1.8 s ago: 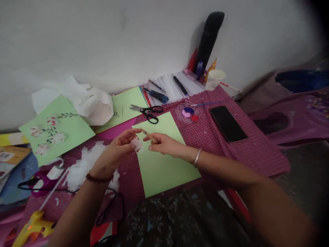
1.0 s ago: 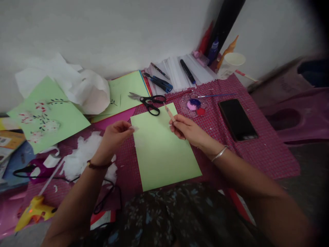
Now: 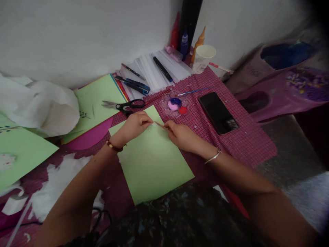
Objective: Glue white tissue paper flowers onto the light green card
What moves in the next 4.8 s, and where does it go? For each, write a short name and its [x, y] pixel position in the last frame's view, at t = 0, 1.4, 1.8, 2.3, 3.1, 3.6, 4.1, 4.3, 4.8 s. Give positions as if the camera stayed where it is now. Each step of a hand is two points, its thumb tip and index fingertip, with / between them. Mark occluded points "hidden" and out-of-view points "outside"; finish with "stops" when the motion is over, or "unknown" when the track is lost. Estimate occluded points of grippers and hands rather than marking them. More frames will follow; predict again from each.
wooden stick: [164, 127] [165, 132] [165, 132] [165, 130] [179, 122] [172, 122] [164, 129] [160, 139] [173, 126]
left hand: [149, 123]/[152, 126] [151, 123]/[153, 126] [150, 122]/[152, 125] [150, 123]/[150, 125] [138, 103]/[135, 103] [118, 164]/[119, 161] [119, 154]/[122, 157] [121, 159]/[120, 156] [118, 152]/[115, 155]
right hand: [169, 131]/[165, 128] [169, 134]/[166, 133] [169, 134]/[165, 133] [169, 131]/[165, 130] [180, 121]/[173, 122] [167, 124]/[168, 125] [162, 134]/[164, 130] [156, 146]/[157, 143] [166, 129]/[164, 127]

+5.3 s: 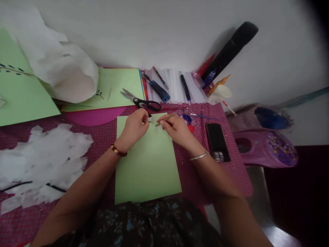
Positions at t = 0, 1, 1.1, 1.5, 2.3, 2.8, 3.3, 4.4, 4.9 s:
wooden stick: [164, 121] [175, 115] [176, 113] [177, 111] [174, 113] [173, 113] [171, 114] [167, 116] [168, 117]
small white tissue piece: [151, 123] [157, 125] [157, 124] [158, 125] [160, 128] stops
left hand: [145, 121]/[147, 119] [153, 123]/[156, 125] [154, 120]/[157, 122] [154, 125]/[155, 127] [157, 128]/[158, 130] [156, 128]/[157, 131] [156, 126]/[158, 129] [151, 118]/[153, 117] [155, 123]/[155, 124]
right hand: [161, 121]/[157, 124] [170, 117]/[167, 119] [171, 115]/[168, 118] [172, 111]/[169, 115] [169, 113]/[167, 116] [169, 113]/[167, 116] [167, 112]/[166, 117] [163, 117]/[160, 119] [164, 119]/[161, 120]

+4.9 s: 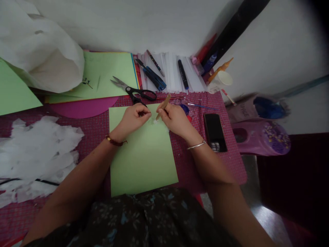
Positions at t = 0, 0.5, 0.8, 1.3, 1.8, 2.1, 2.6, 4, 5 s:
wooden stick: [163, 107] [165, 105] [171, 101] [169, 106] [170, 105] [170, 104] [172, 104] [160, 110] [173, 102]
small white tissue piece: hidden hidden hidden hidden hidden [56, 127] [121, 110] [132, 106] [134, 105]
left hand: [150, 114]/[150, 116] [153, 121]/[151, 121] [153, 119]/[152, 121] [112, 97]/[116, 98] [55, 132]/[59, 128] [59, 126]/[58, 128] [118, 113]/[117, 114] [129, 106]/[129, 109] [132, 104]/[130, 105]
right hand: [159, 110]/[156, 111] [160, 108]/[158, 110] [165, 104]/[161, 107] [164, 109]/[162, 111] unknown

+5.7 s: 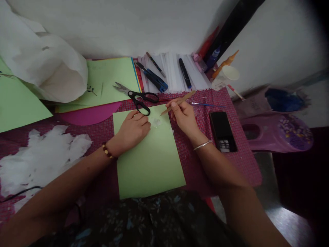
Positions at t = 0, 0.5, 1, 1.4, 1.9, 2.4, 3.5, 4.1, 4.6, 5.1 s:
wooden stick: [178, 103] [174, 105] [173, 107] [176, 105] [172, 109] [173, 108] [181, 101] [174, 106] [179, 101] [175, 104]
small white tissue piece: [150, 124] [148, 120] [153, 119] [146, 119] [153, 110] [154, 116] [155, 113] [159, 122] [153, 107] [157, 122]
left hand: [149, 126]/[148, 129] [143, 118]/[143, 120] [148, 120]/[149, 122] [138, 119]/[138, 119] [146, 113]/[148, 113] [150, 115]/[152, 118] [150, 113]/[151, 116] [154, 127]/[155, 128] [149, 110]/[149, 114] [153, 125]/[153, 127]
right hand: [171, 101]/[167, 106] [168, 104]/[164, 110] [166, 106]/[164, 111] [168, 105]/[165, 109] [166, 110]/[165, 115] [167, 110]/[165, 114] [174, 99]/[170, 103] [167, 105]/[164, 110] [172, 101]/[168, 105] [168, 104]/[164, 108]

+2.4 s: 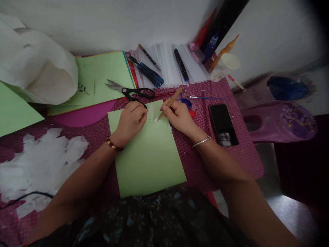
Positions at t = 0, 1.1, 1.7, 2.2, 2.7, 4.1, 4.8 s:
wooden stick: [169, 104] [177, 96] [170, 101] [175, 97] [171, 99] [162, 105] [164, 104]
small white tissue piece: [149, 114] [150, 111] [154, 120] [147, 104] [153, 120] [154, 121] [153, 118]
left hand: [146, 112]/[148, 116] [146, 111]/[147, 114] [150, 125]/[152, 125] [144, 107]/[144, 111] [149, 123]/[150, 125] [152, 119]/[151, 122] [145, 110]/[149, 111]
right hand: [163, 107]/[161, 111] [169, 94]/[166, 99] [161, 101]/[160, 107] [167, 96]/[163, 101] [163, 100]/[160, 105] [156, 108]/[154, 111] [155, 107]/[154, 111]

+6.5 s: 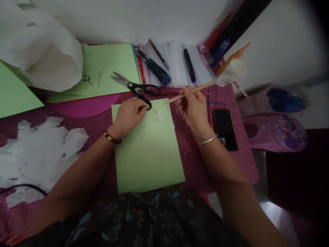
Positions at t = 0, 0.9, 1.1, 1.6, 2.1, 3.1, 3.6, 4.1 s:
wooden stick: [187, 93] [165, 109] [166, 108] [191, 98] [178, 116] [177, 117] [180, 115] [178, 94]
small white tissue piece: hidden hidden hidden hidden hidden [113, 118] [151, 116] [156, 118]
left hand: [145, 108]/[147, 110] [145, 108]/[147, 111] [145, 108]/[147, 110] [133, 97]/[135, 102] [72, 132]/[71, 136] [114, 116]/[113, 109] [148, 116]/[150, 120] [153, 119]/[154, 121]
right hand: [183, 87]/[177, 96] [158, 112]/[157, 113] [161, 110]/[160, 112] [187, 95]/[186, 99] [172, 115]/[172, 117] [172, 115]/[172, 117] [175, 112]/[173, 115] [168, 95]/[167, 99]

